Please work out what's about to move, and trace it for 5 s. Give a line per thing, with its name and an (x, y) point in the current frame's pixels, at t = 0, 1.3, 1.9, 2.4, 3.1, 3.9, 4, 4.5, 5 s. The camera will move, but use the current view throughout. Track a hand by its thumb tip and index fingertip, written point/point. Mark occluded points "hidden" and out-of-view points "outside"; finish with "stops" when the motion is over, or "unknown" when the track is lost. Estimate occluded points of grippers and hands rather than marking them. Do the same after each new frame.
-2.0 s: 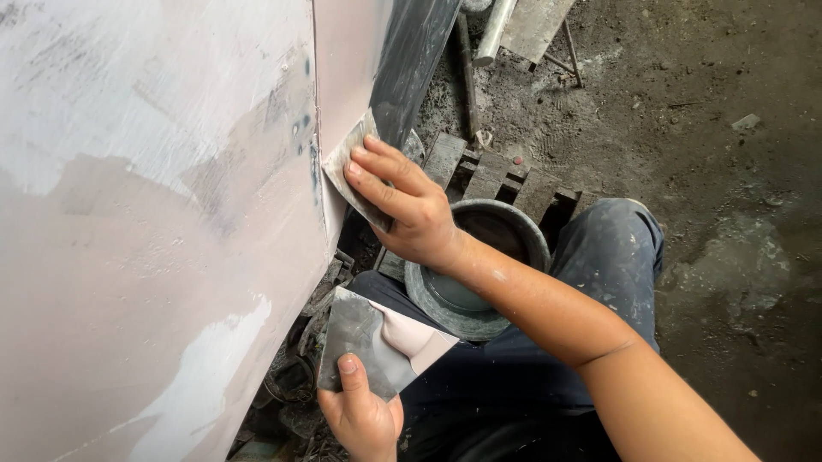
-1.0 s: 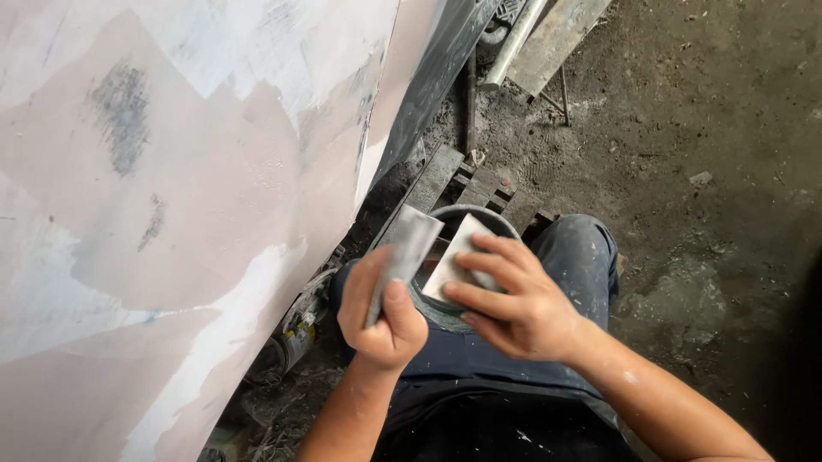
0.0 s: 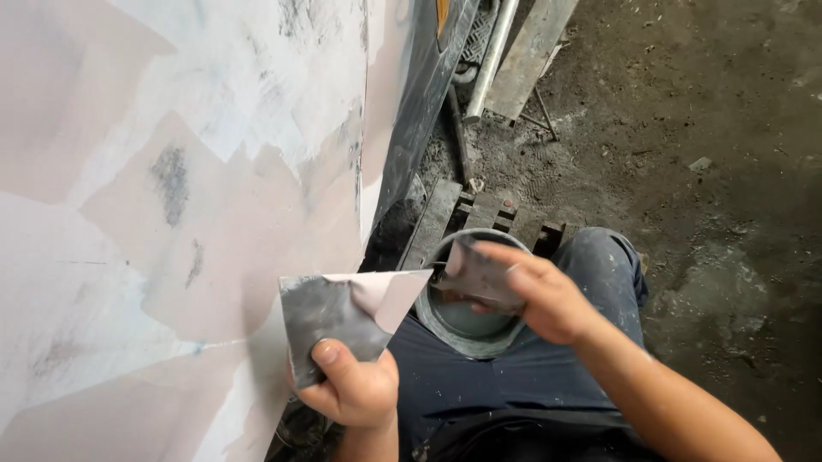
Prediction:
large trapezoid metal putty blade: (344, 314) outside outside (266, 107) hidden hidden hidden hidden hidden
small rectangular metal putty spreader: (482, 273) (261, 49) (396, 89) outside hidden hidden hidden hidden hidden
left hand: (322, 341)/(328, 292) outside unknown
right hand: (515, 273)/(476, 251) (294, 106)/outside (413, 64)/(403, 76) unknown

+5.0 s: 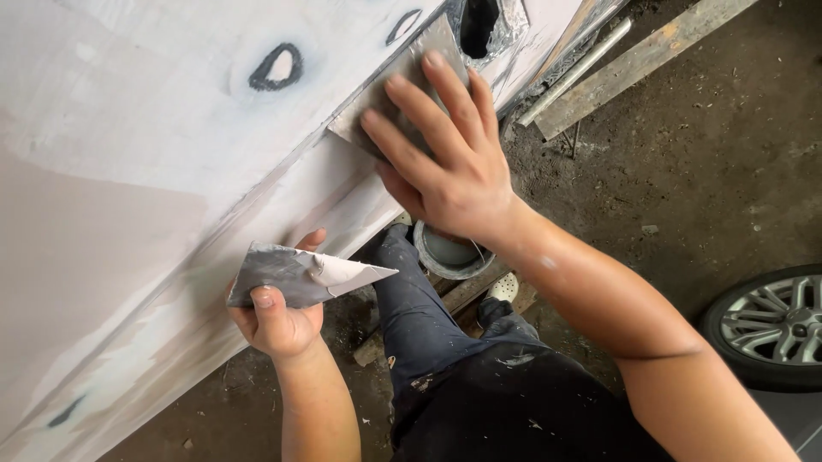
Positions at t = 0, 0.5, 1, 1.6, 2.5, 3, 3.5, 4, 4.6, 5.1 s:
large trapezoid metal putty blade: (299, 275) (302, 277) (359, 252) (260, 295) (277, 315) (288, 308) (303, 304) (315, 300) (305, 300) (321, 287)
small rectangular metal putty spreader: (401, 92) (432, 132) (444, 267) (475, 234) (444, 127) (435, 59) (469, 42) (544, 72) (452, 227) (429, 72)
left hand: (264, 294)/(250, 272) (269, 299)/(277, 263) (328, 264)/(337, 229) (244, 330)/(232, 289) (239, 352)/(229, 304) (250, 344)/(245, 294) (264, 340)/(263, 285) (277, 334)/(278, 279) (265, 321)/(268, 266) (276, 307)/(280, 258)
right hand: (390, 171)/(370, 123) (419, 185)/(409, 139) (469, 329)/(437, 288) (522, 254)/(478, 186) (491, 118)/(460, 86) (492, 0)/outside outside (635, 24)/outside (456, 256)/(434, 207) (427, 130)/(404, 86)

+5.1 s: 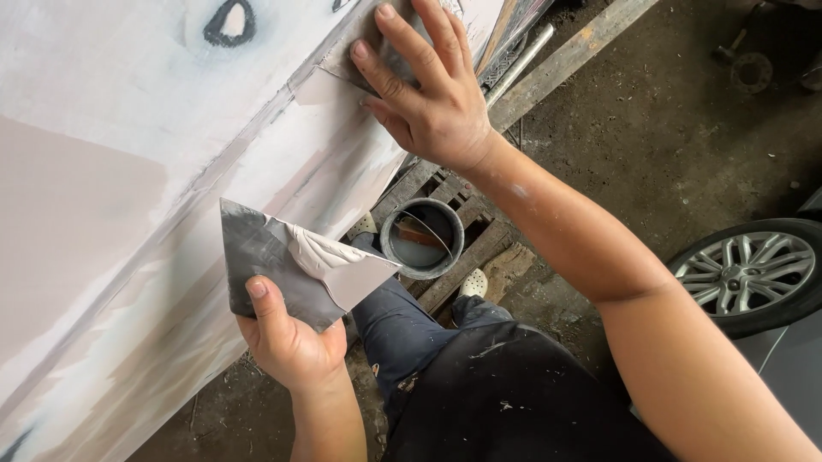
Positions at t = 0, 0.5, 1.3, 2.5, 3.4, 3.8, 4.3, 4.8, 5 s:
large trapezoid metal putty blade: (295, 264) (311, 259) (303, 265) (410, 231) (282, 243) (282, 236) (307, 226) (337, 210) (384, 189)
small rectangular metal putty spreader: (379, 46) (409, 98) (357, 81) (470, 254) (415, 85) (413, 88) (427, 91) (433, 114) (457, 187)
left hand: (251, 284)/(250, 241) (268, 279)/(270, 240) (258, 289)/(265, 246) (395, 251)/(391, 230) (265, 268)/(237, 243) (264, 259)/(236, 235) (287, 242)/(269, 221) (316, 218)/(309, 200) (355, 184)/(358, 168)
right hand: (383, 106)/(357, 58) (396, 147)/(391, 88) (354, 138)/(335, 90) (492, 311)/(461, 292) (404, 142)/(380, 99) (405, 132)/(379, 106) (416, 132)/(415, 84) (439, 156)/(418, 123) (482, 229)/(457, 192)

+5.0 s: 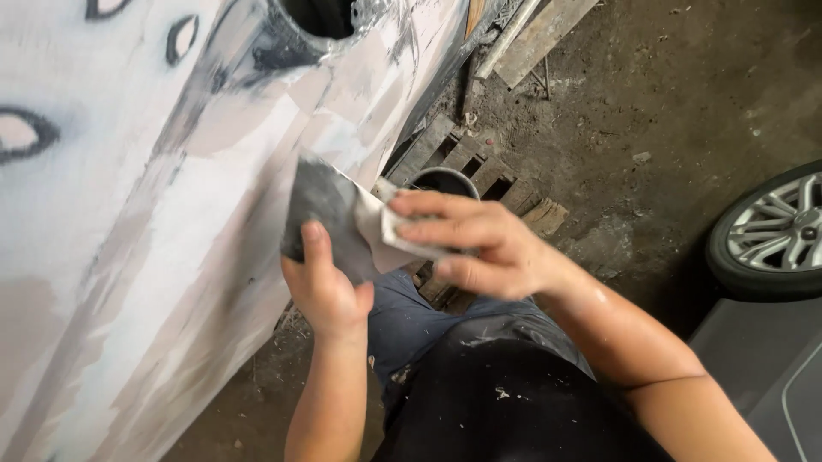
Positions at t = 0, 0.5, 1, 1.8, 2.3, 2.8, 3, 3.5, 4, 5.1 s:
large trapezoid metal putty blade: (340, 221) (276, 241) (260, 235) (283, 234) (312, 197) (208, 233) (240, 232) (256, 233) (272, 230) (278, 233)
small rectangular metal putty spreader: (408, 226) (399, 222) (425, 78) (406, 60) (436, 137) (413, 145) (422, 60) (413, 107) (421, 26) (424, 80)
left hand: (302, 226)/(312, 198) (268, 264)/(240, 232) (238, 262)/(201, 229) (261, 255)/(228, 219) (289, 216)/(272, 190) (202, 268)/(151, 225) (214, 267)/(169, 230) (230, 261)/(196, 227) (252, 255)/(219, 220) (258, 256)/(224, 225)
right hand: (443, 269)/(405, 235) (422, 264)/(389, 234) (421, 104)/(429, 58) (396, 95)/(418, 35) (440, 172)/(429, 117) (428, 177)/(412, 128) (414, 100)/(427, 39) (417, 137)/(416, 78) (422, 74)/(409, 32) (413, 128)/(404, 104)

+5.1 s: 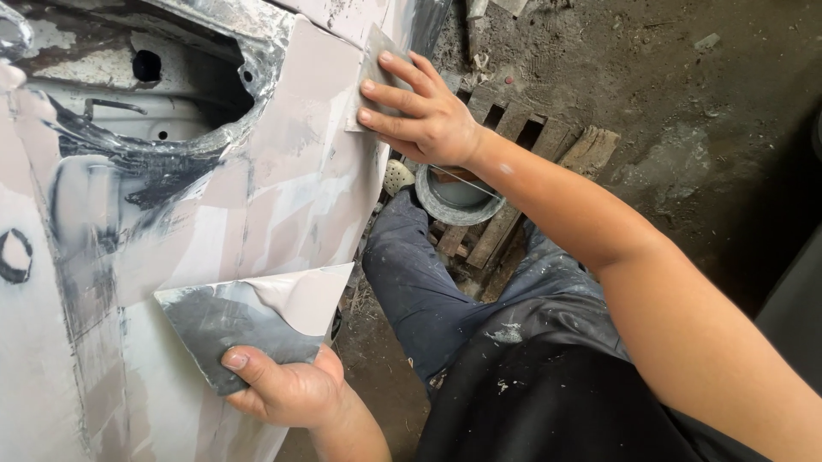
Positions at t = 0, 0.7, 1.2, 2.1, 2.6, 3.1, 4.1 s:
large trapezoid metal putty blade: (254, 321) (251, 325) (252, 324) (360, 283) (390, 318) (342, 298) (275, 312)
small rectangular metal putty spreader: (376, 83) (317, 78) (353, 88) (428, 276) (433, 275) (440, 255) (376, 71)
left hand: (233, 361)/(202, 328) (231, 367)/(199, 330) (233, 362)/(199, 327) (319, 293)/(321, 252) (389, 322)/(383, 291) (307, 316)/(315, 272) (258, 345)/(229, 313)
right hand: (384, 137)/(360, 122) (345, 137)/(302, 102) (361, 143)/(337, 108) (458, 318)/(415, 284) (457, 323)/(412, 309) (467, 304)/(424, 278) (380, 108)/(381, 65)

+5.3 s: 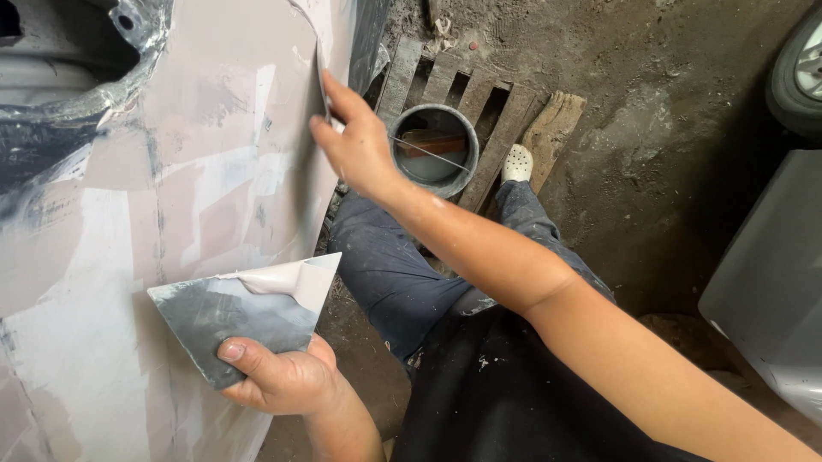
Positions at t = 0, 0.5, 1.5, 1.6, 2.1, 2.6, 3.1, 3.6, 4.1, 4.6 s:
large trapezoid metal putty blade: (247, 313) (297, 290) (293, 292) (292, 292) (275, 307) (334, 352) (310, 316) (247, 345) (308, 259) (316, 254)
small rectangular metal putty spreader: (324, 80) (377, 267) (321, 86) (314, 85) (385, 263) (406, 307) (444, 258) (398, 152) outside (357, 28)
left hand: (227, 351)/(200, 322) (263, 309)/(257, 270) (260, 317)/(254, 283) (259, 318)/(253, 282) (247, 328)/(244, 282) (322, 375)/(313, 328) (272, 348)/(285, 301) (226, 386)/(206, 341) (278, 273)/(283, 245) (286, 270)/(295, 246)
right hand: (324, 123)/(330, 72) (418, 278)/(355, 272) (317, 91)/(311, 49) (314, 104)/(305, 44) (440, 282)/(372, 265) (437, 353)/(400, 337) (466, 317)/(425, 285) (415, 181)/(391, 138) outside (370, 49)/outside

